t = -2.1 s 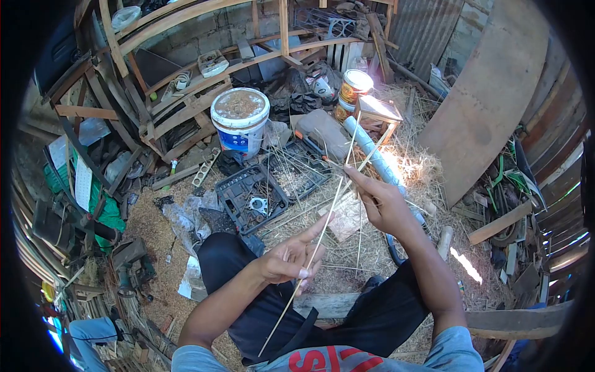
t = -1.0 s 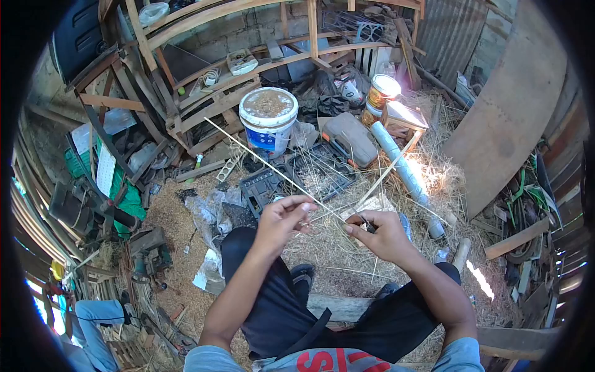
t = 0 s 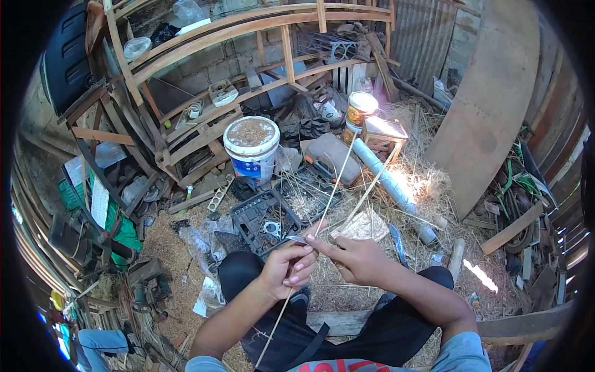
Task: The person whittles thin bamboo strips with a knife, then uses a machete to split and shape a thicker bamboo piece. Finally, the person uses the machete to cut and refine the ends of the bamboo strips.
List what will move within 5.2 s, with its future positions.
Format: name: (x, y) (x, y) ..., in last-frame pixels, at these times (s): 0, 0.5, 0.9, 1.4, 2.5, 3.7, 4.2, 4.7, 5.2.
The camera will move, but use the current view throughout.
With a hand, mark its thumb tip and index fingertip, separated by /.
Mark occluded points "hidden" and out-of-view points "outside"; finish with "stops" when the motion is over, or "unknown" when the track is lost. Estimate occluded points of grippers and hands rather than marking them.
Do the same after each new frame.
thin bamboo strip: (312, 242) (312, 262) (308, 249) (316, 261) (308, 265) (295, 230) (316, 149) (326, 188) (298, 201)
small knife: (305, 241) (348, 190) (301, 250) (345, 202) (357, 190) (369, 204) (354, 207) (360, 196) (390, 175)
left hand: (309, 248)/(321, 224) (310, 266)/(325, 240) (303, 257)/(315, 230) (310, 269)/(323, 242) (301, 271)/(318, 248) (299, 212)/(317, 197) (318, 145)/(319, 137) (292, 177)/(293, 170) (294, 211)/(304, 201)
right hand: (337, 262)/(311, 239) (361, 221)/(348, 192) (331, 268)/(307, 247) (360, 228)/(345, 201) (365, 217)/(356, 187) (354, 211)/(356, 205) (343, 218)/(339, 220) (366, 209)/(365, 204) (381, 183)/(391, 158)

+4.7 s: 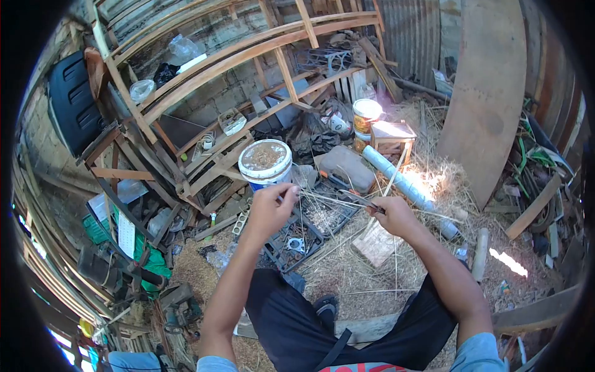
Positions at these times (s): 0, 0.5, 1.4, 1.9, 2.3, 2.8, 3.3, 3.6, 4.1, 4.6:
thin bamboo strip: (330, 199) (305, 214) (334, 224) (339, 218) (340, 215) (340, 217) (334, 225) (335, 224) (344, 234) (345, 245)
small knife: (365, 202) (385, 178) (340, 222) (326, 223) (322, 232) (323, 234) (323, 233) (327, 224) (375, 175) (391, 164)
left hand: (295, 193)/(296, 187) (301, 223)/(311, 214) (328, 233)/(336, 213) (328, 237)/(339, 218) (324, 240)/(338, 219) (323, 238)/(339, 218) (324, 239)/(338, 220) (328, 240)/(340, 219) (330, 255)/(344, 236) (332, 264)/(348, 247)
right hand: (372, 213)/(371, 209) (378, 187)/(385, 161) (353, 221)/(347, 200) (343, 234)/(331, 216) (346, 243)/(327, 225) (348, 246)/(328, 228) (351, 246)/(328, 229) (353, 238)/(334, 219) (387, 191)/(378, 175) (398, 178)/(391, 162)

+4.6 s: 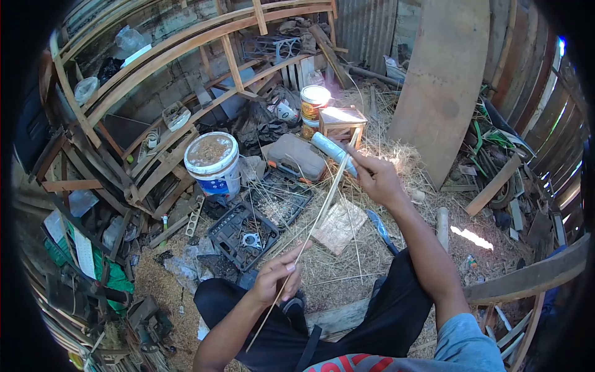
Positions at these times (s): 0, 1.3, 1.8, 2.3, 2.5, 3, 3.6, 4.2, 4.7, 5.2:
thin bamboo strip: (306, 242) (271, 281) (274, 280) (266, 277) (268, 277) (264, 279) (268, 281) (269, 278) (275, 288) (271, 279)
small knife: (348, 151) (275, 236) (356, 150) (270, 239) (276, 224) (276, 225) (340, 160) (278, 228) (351, 152) (275, 234)
left hand: (295, 264)/(309, 243) (279, 240)/(291, 224) (282, 254)/(296, 233) (272, 242)/(284, 221) (275, 241)/(288, 221) (272, 239)/(283, 218) (277, 244)/(290, 222) (276, 241)/(287, 223) (285, 258)/(299, 234) (277, 243)/(284, 222)
right hand: (356, 166)/(348, 149) (308, 245)/(281, 231) (359, 163)/(355, 146) (300, 248)/(273, 233) (309, 233)/(283, 218) (301, 240)/(281, 221) (341, 177)/(335, 155) (308, 239)/(283, 223) (349, 170)/(347, 154) (304, 245)/(279, 228)

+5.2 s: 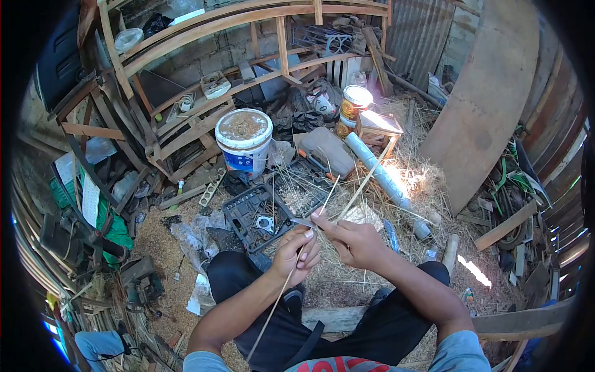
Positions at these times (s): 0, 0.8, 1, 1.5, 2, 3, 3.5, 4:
thin bamboo strip: (294, 268) (295, 269) (298, 275) (302, 267) (295, 253) (336, 236) (314, 224) (314, 227)
small knife: (309, 223) (310, 221) (365, 173) (346, 181) (341, 194) (404, 175) (304, 224) (306, 226)
left hand: (309, 232)/(319, 213) (309, 234)/(322, 214) (316, 241)/(331, 221) (316, 239)/(330, 219) (306, 203)/(317, 201) (330, 241)/(344, 232) (307, 230)/(317, 208) (307, 232)/(321, 213)
right hand: (335, 240)/(316, 218) (337, 235)/(321, 213) (369, 194)/(365, 169) (357, 206)/(351, 180) (344, 206)/(339, 207) (396, 170)/(392, 168) (330, 246)/(310, 223) (335, 243)/(313, 224)

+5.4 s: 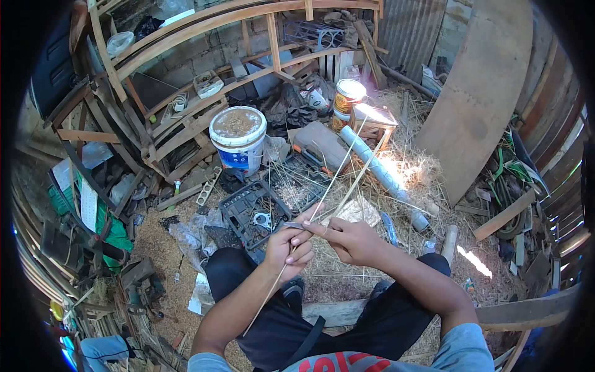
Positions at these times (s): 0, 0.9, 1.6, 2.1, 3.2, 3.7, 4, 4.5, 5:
small knife: (301, 226) (352, 161) (428, 156) (302, 223) (350, 180) (370, 161) (397, 161) (300, 227) (353, 168)
left hand: (302, 228)/(316, 207) (305, 232)/(324, 211) (302, 235)/(321, 215) (302, 225)/(316, 204) (297, 229)/(313, 208) (306, 238)/(326, 216) (303, 230)/(321, 213) (301, 231)/(318, 211) (303, 240)/(324, 220)
right hand: (331, 243)/(306, 225) (364, 184)/(354, 161) (428, 153)/(431, 138) (333, 238)/(310, 220) (356, 202)/(349, 180) (377, 181)/(370, 156) (392, 167)/(390, 153) (331, 241)/(308, 222) (368, 185)/(359, 160)

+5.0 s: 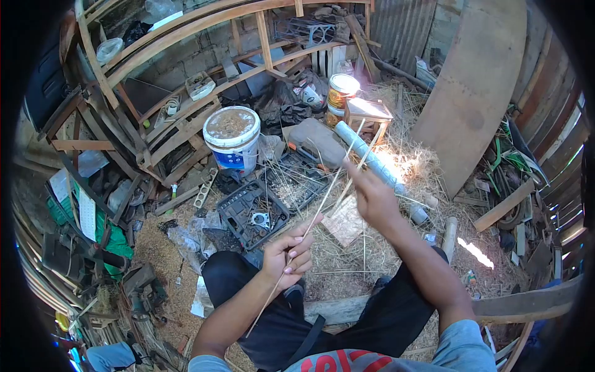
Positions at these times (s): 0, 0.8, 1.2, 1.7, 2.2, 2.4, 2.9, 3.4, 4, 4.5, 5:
thin bamboo strip: (311, 226) (328, 218) (313, 213) (307, 210) (310, 212) (311, 213) (310, 211) (307, 213) (316, 213) (336, 224) (335, 217)
small knife: (348, 166) (339, 180) (298, 225) (298, 213) (301, 217) (296, 227) (312, 198) (309, 211) (378, 158) (388, 161) (359, 176)
left hand: (299, 242)/(320, 220) (313, 234)/(327, 219) (301, 230)/(314, 211) (294, 228)/(309, 207) (297, 232)/(311, 208) (297, 230)/(311, 209) (297, 230)/(314, 207) (294, 229)/(308, 208) (303, 236)/(320, 215) (324, 246)/(338, 237) (324, 239)/(334, 235)
right hand: (363, 182)/(353, 157) (351, 194)/(346, 183) (330, 240)/(309, 218) (328, 230)/(306, 211) (331, 232)/(312, 210) (327, 242)/(303, 224) (340, 216)/(319, 196) (333, 227)/(316, 205) (375, 169)/(374, 147) (374, 164)/(370, 170) (348, 179)/(348, 190)

